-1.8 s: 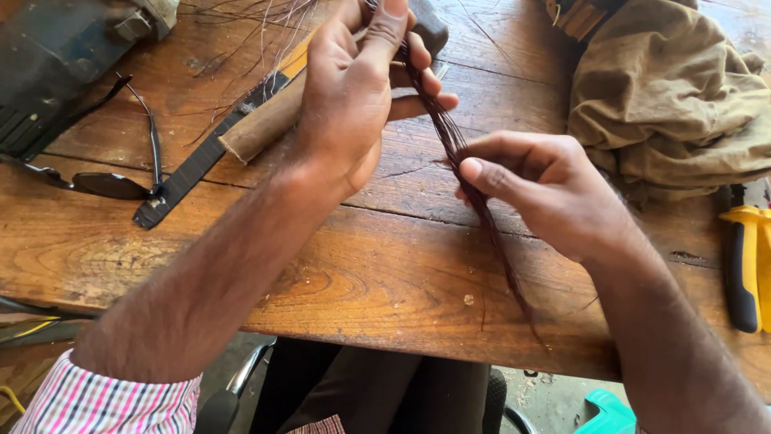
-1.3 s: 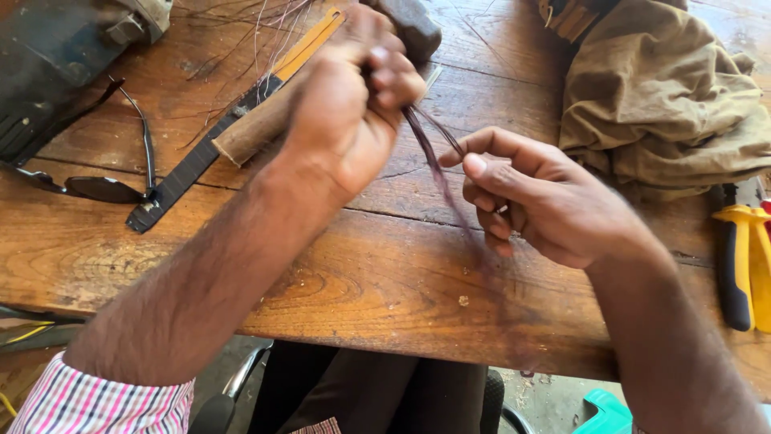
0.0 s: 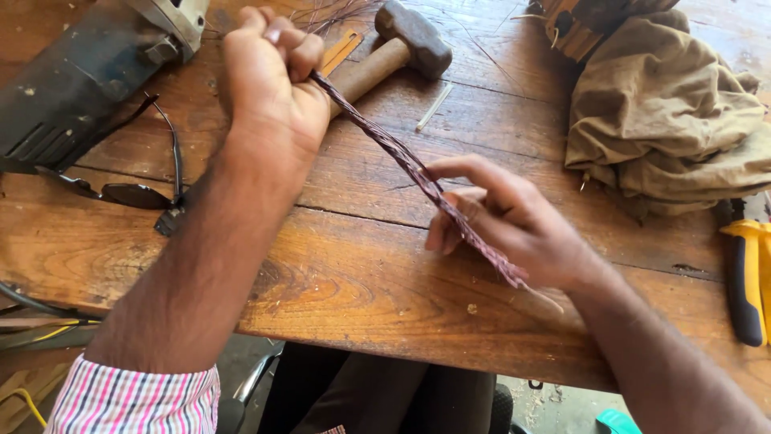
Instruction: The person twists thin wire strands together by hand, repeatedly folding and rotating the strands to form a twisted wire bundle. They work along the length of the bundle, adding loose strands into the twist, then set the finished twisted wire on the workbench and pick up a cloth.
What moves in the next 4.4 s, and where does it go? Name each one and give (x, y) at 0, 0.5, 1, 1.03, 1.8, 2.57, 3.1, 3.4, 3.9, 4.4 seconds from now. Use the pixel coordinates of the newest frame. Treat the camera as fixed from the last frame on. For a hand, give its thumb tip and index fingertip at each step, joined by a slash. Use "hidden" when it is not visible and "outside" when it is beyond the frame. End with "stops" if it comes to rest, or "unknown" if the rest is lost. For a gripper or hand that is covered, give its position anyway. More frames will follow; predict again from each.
twisted dark copper wire bundle: (361, 121) (363, 94) (421, 78) (427, 82) (426, 69) (408, 86) (455, 100) (445, 82) (388, 142) (355, 113)
left hand: (245, 1)/(261, 13) outside outside outside/(414, 20) (418, 39)/(447, 82) (434, 64)/(465, 115) (464, 74)/(479, 128) (470, 67)/(469, 112) (272, 2)/(319, 74) (231, 11)/(297, 59)
right hand: (452, 203)/(420, 182) (487, 159)/(442, 161) (522, 139)/(481, 134) (519, 142)/(483, 131) (516, 154)/(534, 94) (496, 137)/(513, 118) (507, 150)/(489, 154) (514, 148)/(490, 172) (444, 197)/(466, 196) (490, 163)/(515, 119)

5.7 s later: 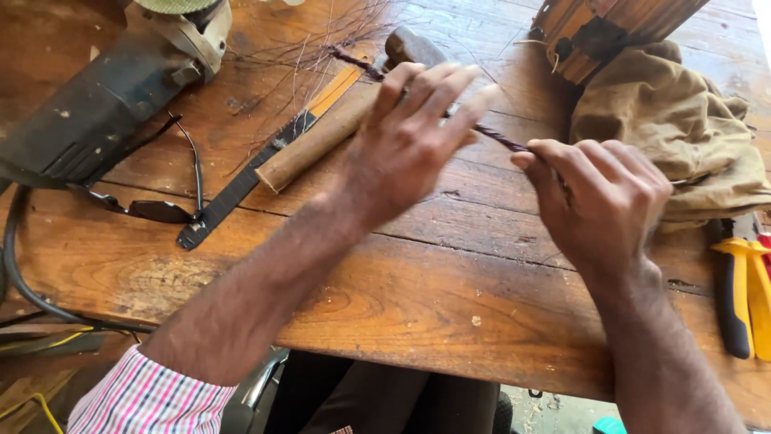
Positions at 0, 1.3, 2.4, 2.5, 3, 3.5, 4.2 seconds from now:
twisted dark copper wire bundle: (472, 125) (468, 129) (441, 128) (445, 131) (466, 156) (485, 158) (480, 151)
left hand: (473, 129)/(485, 93) (428, 118)/(451, 107) (457, 134)/(469, 123) (454, 140)/(469, 130) (462, 144)/(472, 146) (467, 149)/(483, 152) (456, 150)/(474, 141)
right hand: (517, 155)/(535, 148) (516, 168)/(530, 153) (499, 158)/(496, 166) (507, 163)/(517, 148) (532, 179)/(531, 174) (570, 194)/(583, 176) (570, 258)/(591, 249)

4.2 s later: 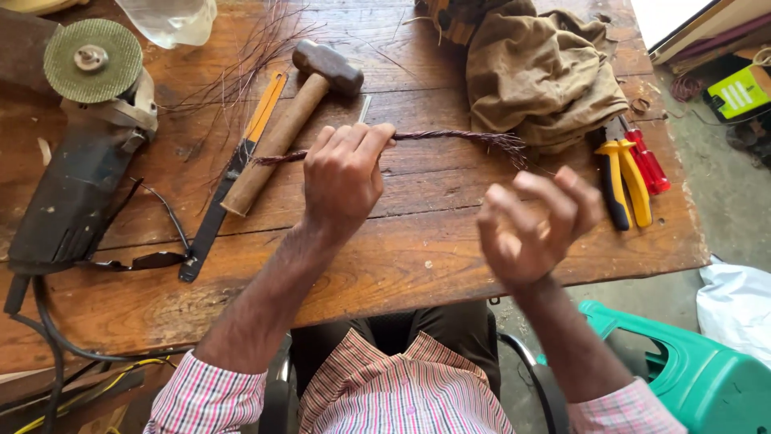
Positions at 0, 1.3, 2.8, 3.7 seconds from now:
twisted dark copper wire bundle: (393, 136) (398, 143) (418, 148) (418, 148)
khaki cloth: (542, 76) (542, 76) (751, 98) (710, 303)
left hand: (375, 139)/(388, 128) (377, 140)/(392, 134) (613, 97)/(617, 18) (697, 314)/(682, 258)
right hand: (479, 200)/(491, 189) (510, 166)/(541, 128) outside (663, 373)/(708, 299)

